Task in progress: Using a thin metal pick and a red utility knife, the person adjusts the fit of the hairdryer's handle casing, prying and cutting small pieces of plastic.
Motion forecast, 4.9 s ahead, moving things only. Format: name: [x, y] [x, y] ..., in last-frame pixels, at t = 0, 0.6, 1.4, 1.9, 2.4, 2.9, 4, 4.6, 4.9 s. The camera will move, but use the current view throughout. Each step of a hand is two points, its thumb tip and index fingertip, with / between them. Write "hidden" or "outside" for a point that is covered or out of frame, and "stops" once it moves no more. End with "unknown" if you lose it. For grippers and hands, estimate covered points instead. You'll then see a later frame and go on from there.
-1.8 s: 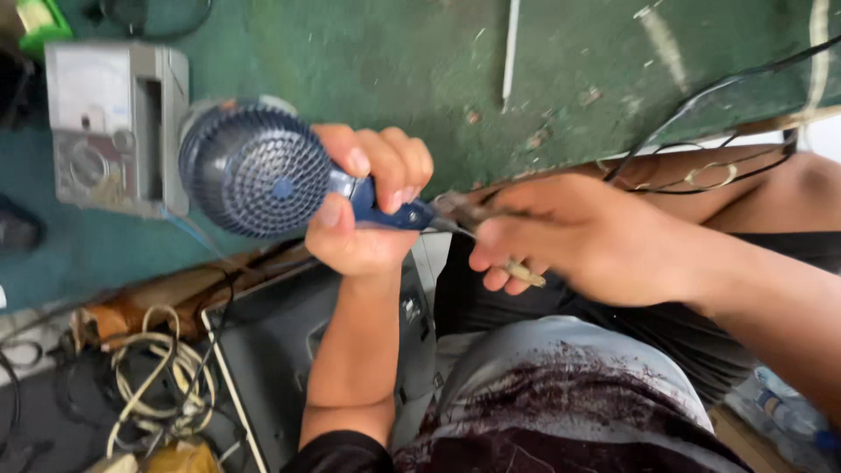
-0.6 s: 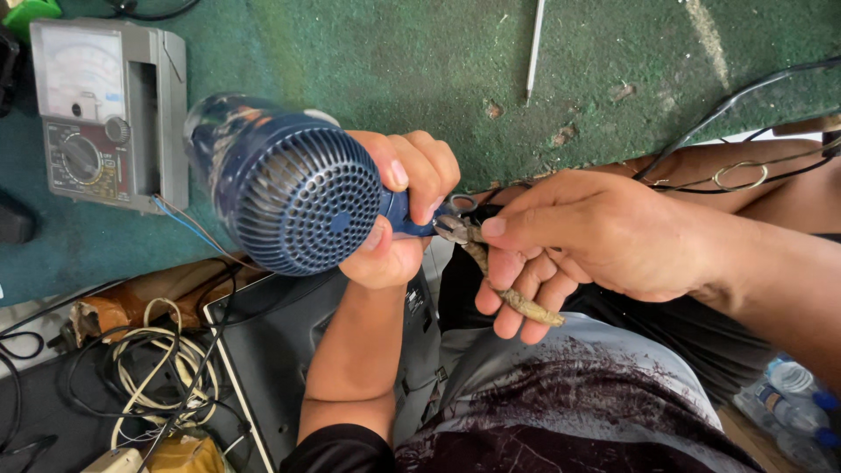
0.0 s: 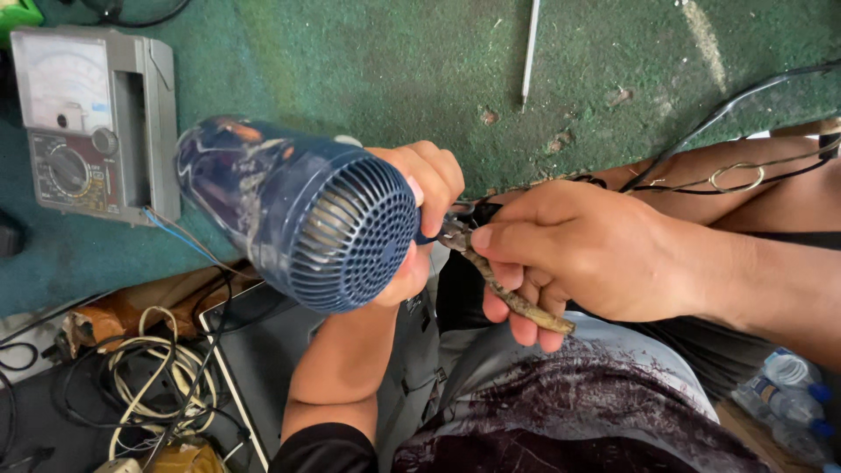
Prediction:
dark blue hairdryer: [315, 217] [319, 188] [331, 116] [323, 129] [330, 138] [351, 115] [310, 71] [303, 55] [299, 65]
cutting pliers with wrapped handles: [499, 267] [463, 235] [499, 247] [491, 250] [497, 251] [450, 209] [521, 108] outside outside
left hand: [419, 252]/[428, 215] [415, 216]/[428, 222] [359, 154]/[393, 138] [377, 178]/[404, 156] [389, 188]/[413, 163] [413, 165]/[433, 162] [318, 93]/[378, 99] [340, 92]/[371, 94] [320, 93]/[366, 98]
right hand: [474, 251]/[520, 289] [472, 244]/[518, 306] [495, 236]/[491, 300] [478, 237]/[506, 294] [475, 234]/[509, 293] [474, 256]/[511, 258] [505, 165]/[539, 138] [415, 210]/[423, 196] [427, 235]/[436, 236]

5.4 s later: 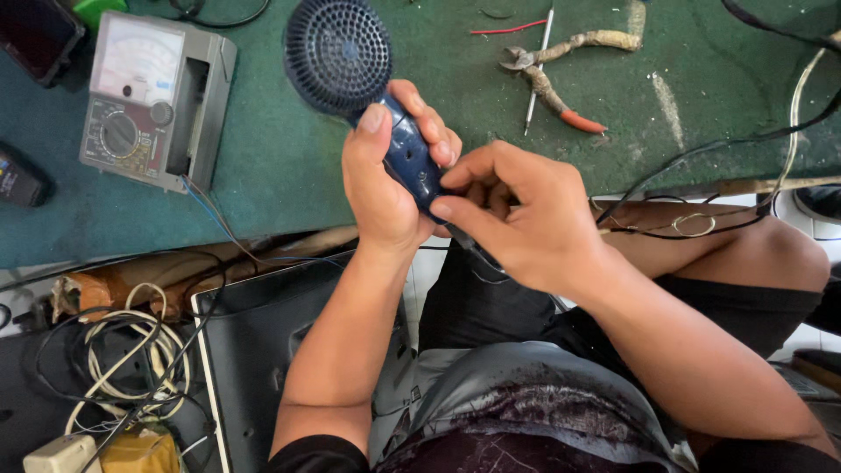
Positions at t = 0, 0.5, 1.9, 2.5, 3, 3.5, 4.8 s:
dark blue hairdryer: [365, 95] [374, 87] [375, 68] [415, 151] [421, 165] [424, 172] [452, 111]
red utility knife: hidden hidden [634, 194] [575, 252] [573, 261] [571, 258] [584, 240]
left hand: [382, 120]/[417, 119] [393, 114]/[439, 89] [437, 83]/[460, 99] [489, 148]/[477, 141] [499, 165]/[478, 153] [498, 166]/[477, 159] [507, 123]/[505, 142]
right hand: [443, 212]/[454, 196] [481, 197]/[492, 185] [653, 208]/[622, 170] [559, 275]/[567, 223] [553, 283]/[557, 231] [559, 275]/[558, 224] [570, 251]/[561, 210]

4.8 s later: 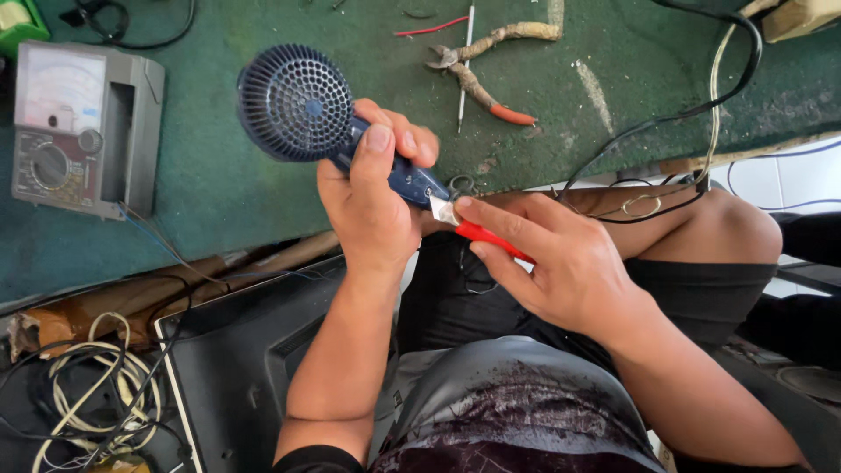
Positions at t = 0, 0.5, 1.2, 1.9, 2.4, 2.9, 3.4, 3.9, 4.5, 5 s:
dark blue hairdryer: [331, 129] [327, 132] [325, 142] [324, 142] [332, 131] [368, 95] [371, 98] [372, 96] [377, 93] [379, 87]
red utility knife: [491, 238] [503, 217] [488, 244] [491, 243] [492, 233] [498, 230] [486, 223] [484, 218] [485, 208] [501, 192]
left hand: [385, 136]/[392, 152] [381, 140]/[390, 157] [384, 149]/[386, 151] [383, 147]/[385, 148] [389, 137]/[393, 156] [403, 115]/[413, 112] [414, 119]/[417, 115] [413, 114]/[416, 114] [418, 114]/[421, 115] [419, 116]/[424, 113]
right hand: [482, 250]/[466, 211] [495, 238]/[486, 197] [477, 261]/[467, 217] [481, 256]/[470, 216] [487, 241]/[471, 207] [495, 247]/[479, 211] [470, 242]/[458, 213] [468, 236]/[455, 210] [458, 233]/[452, 205] [454, 219]/[449, 200]

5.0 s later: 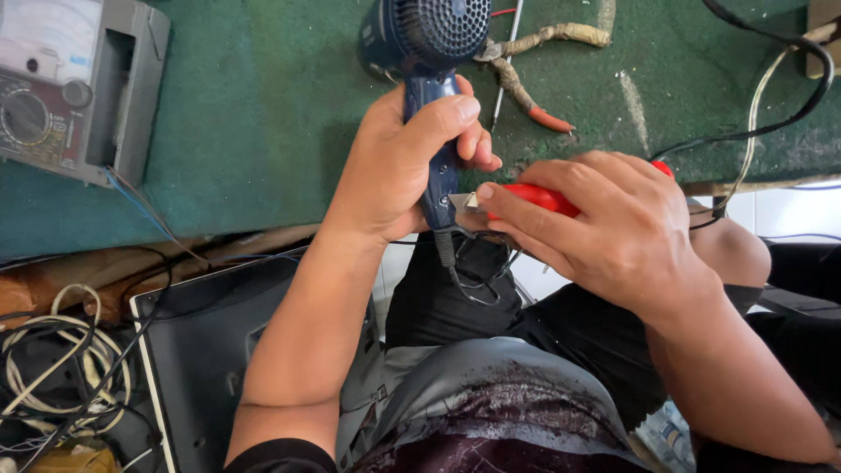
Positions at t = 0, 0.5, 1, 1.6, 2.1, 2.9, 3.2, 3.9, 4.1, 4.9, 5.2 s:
dark blue hairdryer: [427, 72] [398, 88] [398, 94] [395, 100] [406, 92] [412, 82] [413, 85] [421, 73] [417, 77] [421, 74] [422, 70]
red utility knife: [545, 200] [527, 248] [519, 249] [519, 250] [511, 236] [513, 237] [511, 236] [531, 216] [531, 217] [529, 215] [537, 207]
left hand: [469, 110]/[469, 106] [450, 119]/[451, 120] [454, 124]/[458, 140] [451, 130]/[455, 135] [460, 122]/[460, 137] [461, 115]/[463, 120] [463, 119]/[463, 125] [467, 110]/[465, 116] stops
right hand: [490, 223]/[488, 203] [507, 256]/[499, 221] [500, 260]/[490, 224] [501, 262]/[491, 222] [499, 251]/[492, 217] [503, 253]/[494, 220] [500, 253]/[491, 219] [495, 241]/[493, 210] [501, 243]/[498, 209] [489, 240]/[486, 211] [489, 224]/[483, 208]

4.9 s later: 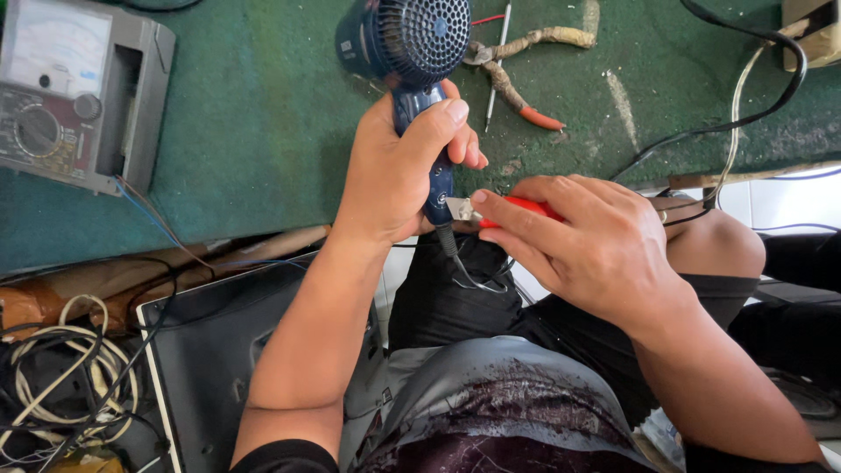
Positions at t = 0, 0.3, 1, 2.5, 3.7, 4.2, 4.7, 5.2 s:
dark blue hairdryer: [415, 79] [416, 75] [400, 78] [405, 85] [434, 85] [436, 85] [425, 89] [392, 87]
red utility knife: [523, 210] [530, 202] [548, 211] [588, 271] [482, 199] [478, 193] [481, 200] [515, 225]
left hand: [459, 112]/[457, 117] [457, 111]/[457, 115] [442, 109]/[445, 113] [393, 91]/[457, 182] [428, 90]/[461, 164] [427, 87]/[461, 162] [414, 91]/[456, 162] [379, 101]/[446, 161]
right hand: [486, 236]/[482, 208] [485, 220]/[479, 205] [527, 225]/[536, 174] [591, 273]/[588, 252] [478, 208]/[457, 205] [479, 207]/[453, 208] [480, 221]/[458, 209] [478, 230]/[473, 216]

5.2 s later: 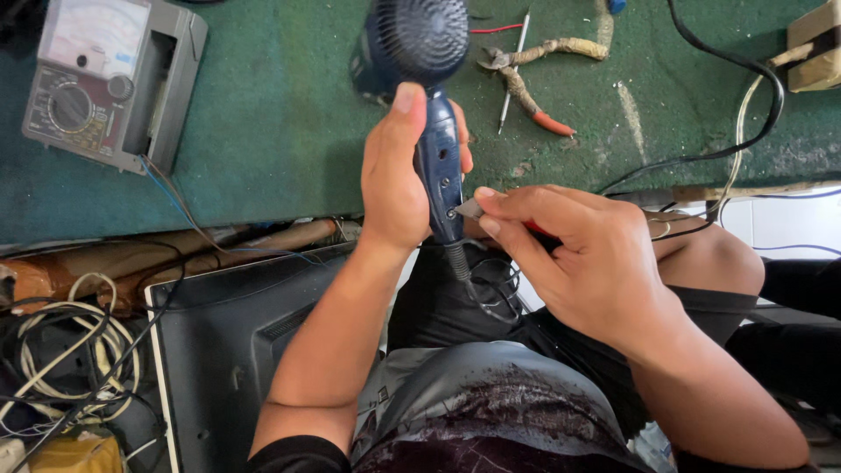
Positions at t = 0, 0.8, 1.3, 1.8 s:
dark blue hairdryer: [420, 85] [417, 92] [419, 96] [385, 78]
red utility knife: [528, 225] [529, 223] [511, 223] [593, 165]
left hand: [409, 98]/[466, 160] [405, 110]/[464, 157] [414, 124]/[467, 158] [384, 116]/[443, 142]
right hand: [492, 228]/[489, 214] [502, 227]/[490, 209] [505, 234]/[491, 224] [566, 174]/[562, 133]

